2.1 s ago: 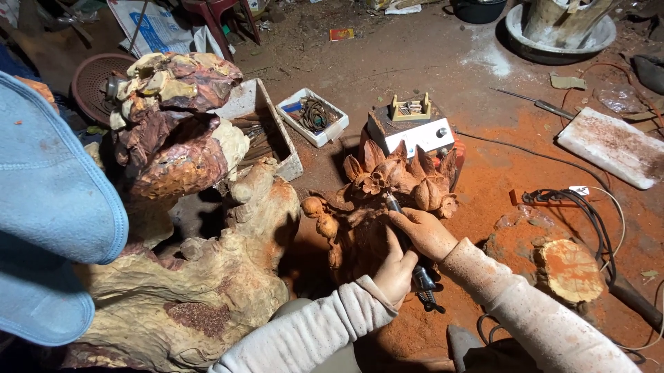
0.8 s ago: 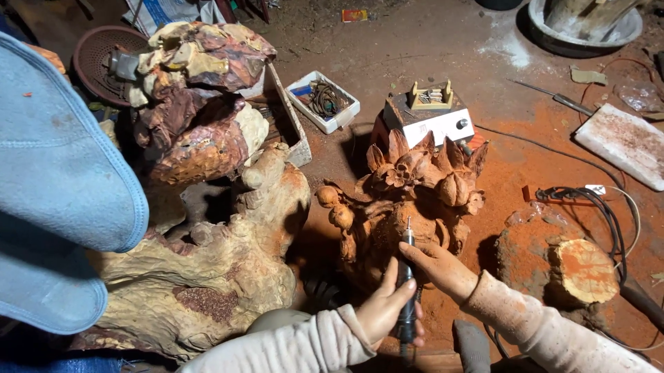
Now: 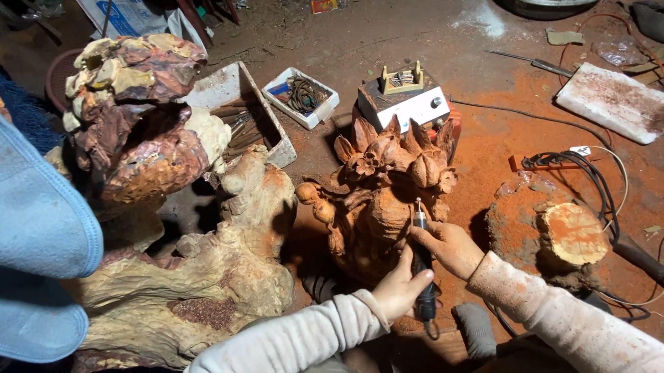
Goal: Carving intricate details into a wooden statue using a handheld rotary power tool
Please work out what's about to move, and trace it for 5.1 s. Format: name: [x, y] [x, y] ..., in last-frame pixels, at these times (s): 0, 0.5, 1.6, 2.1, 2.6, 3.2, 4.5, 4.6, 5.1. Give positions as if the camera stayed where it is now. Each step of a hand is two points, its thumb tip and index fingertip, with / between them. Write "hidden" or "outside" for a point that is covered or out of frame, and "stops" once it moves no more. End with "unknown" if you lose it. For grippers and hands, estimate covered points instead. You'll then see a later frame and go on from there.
black and silver handheld rotary carving tool: [422, 264] [427, 256] [428, 255] [424, 252] [426, 250] [433, 250] stops
left hand: [427, 273]/[409, 237] [433, 266]/[417, 232] [430, 266]/[415, 230] [427, 265]/[408, 232] [427, 262]/[413, 222] [437, 259]/[421, 222] [445, 261]/[424, 228] stops
right hand: [414, 231]/[419, 245] [418, 221]/[423, 229] [421, 220]/[424, 226] [417, 219]/[425, 231] [419, 217]/[424, 226] [426, 214]/[426, 224] stops

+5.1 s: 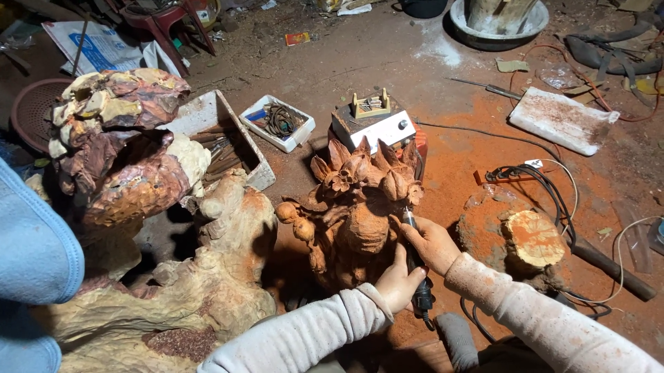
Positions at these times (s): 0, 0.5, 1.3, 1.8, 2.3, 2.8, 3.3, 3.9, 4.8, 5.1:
left hand: [419, 272]/[399, 240] [418, 263]/[397, 234] [413, 274]/[400, 234] [416, 278]/[397, 248] [417, 279]/[398, 251] stops
right hand: [404, 227]/[404, 237] [400, 222]/[402, 235] [407, 231]/[405, 226] [403, 233]/[407, 237] [405, 234]/[409, 237] [405, 233]/[413, 241] [402, 236]/[414, 245] [407, 236]/[415, 244] stops

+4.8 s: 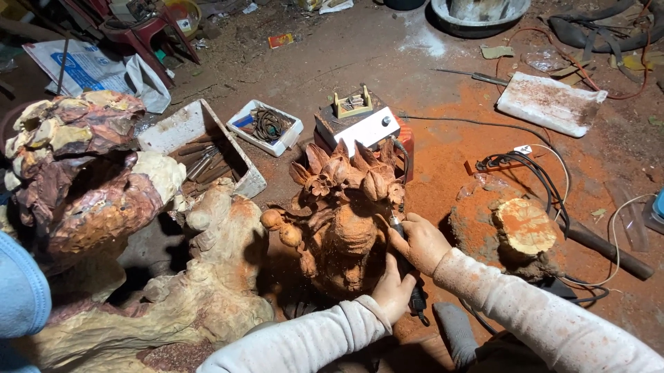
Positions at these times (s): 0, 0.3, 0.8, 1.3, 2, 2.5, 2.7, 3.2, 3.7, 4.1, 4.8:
black and silver handheld rotary carving tool: [406, 263] [406, 263] [403, 264] [402, 266] [406, 266] [406, 263] [405, 263] [406, 263] [407, 266] [406, 265] [383, 266]
left hand: [409, 279]/[386, 252] [408, 279]/[387, 252] [405, 280]/[383, 253] [407, 278]/[384, 258] [410, 278]/[388, 257] [409, 276]/[386, 254] [408, 275]/[386, 253] [410, 276]/[389, 250] [410, 280]/[389, 256] [409, 278]/[386, 256] [390, 270]/[368, 244]
right hand: [392, 233]/[402, 240] [391, 234]/[403, 242] [387, 235]/[399, 241] [384, 237]/[399, 242] [383, 236]/[400, 243] [387, 233]/[398, 236] [383, 232]/[395, 236] [391, 232]/[404, 240] [390, 236]/[401, 243] [389, 235]/[401, 242] [373, 237]/[379, 241]

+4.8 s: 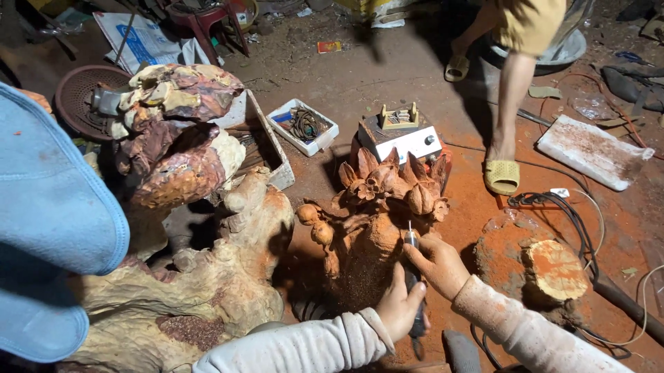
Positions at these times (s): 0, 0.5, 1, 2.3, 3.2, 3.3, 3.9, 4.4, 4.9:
black and silver handheld rotary carving tool: [413, 281] [397, 253] [393, 256] [398, 258] [400, 257] [401, 257] [400, 256] [398, 254] [396, 251]
left hand: [421, 286]/[399, 256] [404, 257]/[388, 223] [400, 261]/[383, 228] [405, 261]/[384, 232] [406, 258]/[384, 231] [406, 259]/[386, 229] [407, 257]/[387, 229] [404, 257]/[385, 228] [401, 252]/[383, 221]
right hand: [408, 250]/[412, 255] [396, 221]/[399, 233] [392, 224]/[393, 232] [395, 227]/[395, 235] [395, 225]/[396, 229] [397, 224]/[398, 229] [397, 221]/[397, 232] [395, 220]/[394, 231] [393, 216]/[390, 225]

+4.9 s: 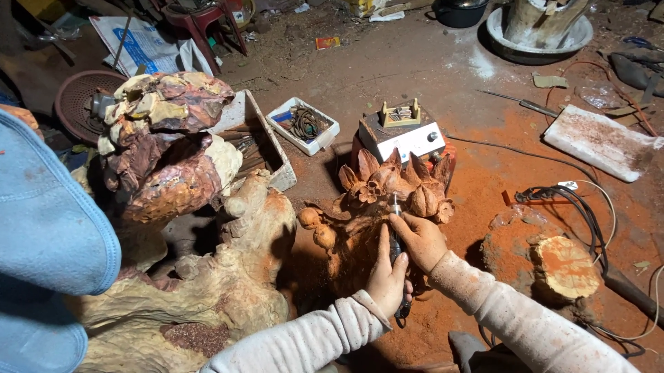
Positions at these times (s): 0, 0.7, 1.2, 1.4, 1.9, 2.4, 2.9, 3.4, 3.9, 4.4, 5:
left hand: [402, 258]/[382, 226] [400, 254]/[380, 223] [402, 253]/[383, 219] [400, 253]/[381, 222] [399, 253]/[380, 221] [401, 245]/[384, 211] [401, 248]/[383, 216] [400, 247]/[384, 215] [398, 251]/[379, 220] [404, 259]/[388, 221] [405, 268]/[388, 232]
right hand: [393, 220]/[390, 229] [391, 217]/[389, 230] [395, 213]/[389, 227] [392, 215]/[388, 228] [392, 215]/[388, 231] [397, 209]/[392, 234] [395, 214]/[385, 229] [395, 213]/[387, 228] [391, 218]/[387, 233] [400, 222]/[397, 240] [399, 229]/[399, 245]

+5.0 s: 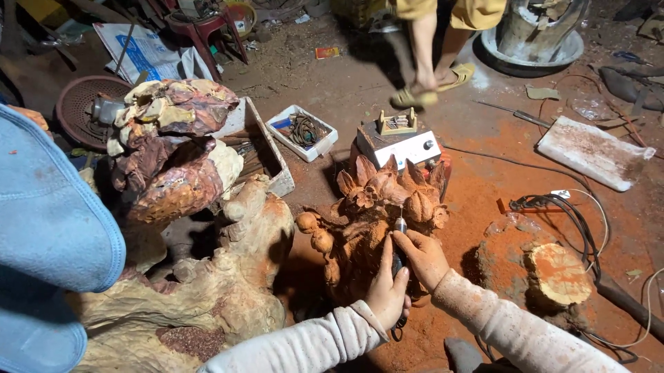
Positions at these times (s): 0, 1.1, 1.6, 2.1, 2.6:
black and silver handheld rotary carving tool: [398, 266] [399, 271] [419, 297] [453, 287] [455, 283]
left hand: [404, 274]/[387, 238] [405, 276]/[387, 241] [422, 299]/[405, 269] [454, 294]/[446, 278] [456, 290]/[450, 272]
right hand: [398, 236]/[397, 251] [397, 239]/[394, 252] [414, 265]/[415, 272] [435, 255]/[447, 258] [440, 250]/[449, 252]

